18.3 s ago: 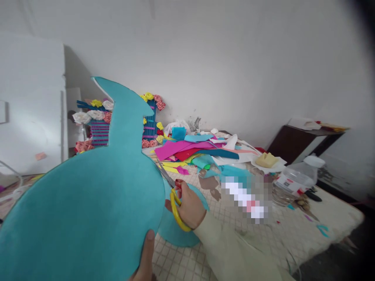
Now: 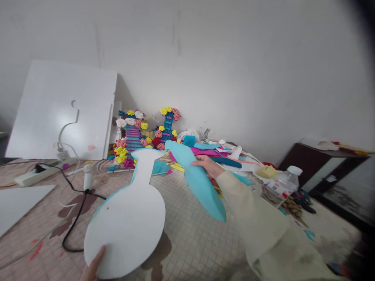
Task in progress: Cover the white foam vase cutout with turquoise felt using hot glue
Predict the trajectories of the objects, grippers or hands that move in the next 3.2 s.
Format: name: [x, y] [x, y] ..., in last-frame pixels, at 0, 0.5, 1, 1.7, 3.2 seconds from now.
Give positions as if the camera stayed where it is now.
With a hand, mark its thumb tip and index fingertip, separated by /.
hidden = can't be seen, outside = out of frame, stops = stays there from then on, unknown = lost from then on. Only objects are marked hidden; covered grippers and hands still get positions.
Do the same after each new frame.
white foam vase cutout with turquoise felt backing: [130, 217] [167, 220] [165, 216] [165, 216] [165, 220]
large turquoise felt offcut: [198, 180] [244, 212] [216, 225] [199, 232] [211, 182]
left hand: [112, 238]/[107, 229] [140, 235]/[131, 222] [169, 231]/[197, 229] [207, 275]/[190, 224] unknown
right hand: [191, 164]/[189, 163] [237, 172]/[234, 168] [224, 204]/[217, 194] [198, 218]/[199, 221] [171, 184]/[174, 187]

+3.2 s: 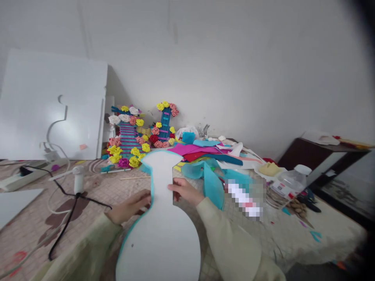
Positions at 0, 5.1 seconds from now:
white hot glue gun: [79, 180] [183, 179]
right hand: [168, 187]/[171, 190] [180, 186]/[182, 184]

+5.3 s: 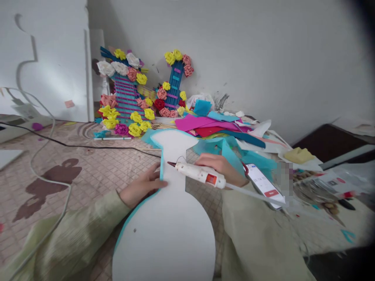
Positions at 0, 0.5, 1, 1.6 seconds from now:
white foam vase cutout with turquoise felt backing: [168, 219] [151, 223] [147, 242] [154, 242]
white hot glue gun: [198, 174] [230, 156] [202, 198] [200, 198]
left hand: [169, 183]/[170, 163] [163, 191]/[173, 182] [164, 210]/[175, 207] [168, 210]/[166, 220]
right hand: [199, 176]/[195, 173] [218, 157]/[215, 152] [204, 179]/[205, 180] [201, 175]/[205, 176]

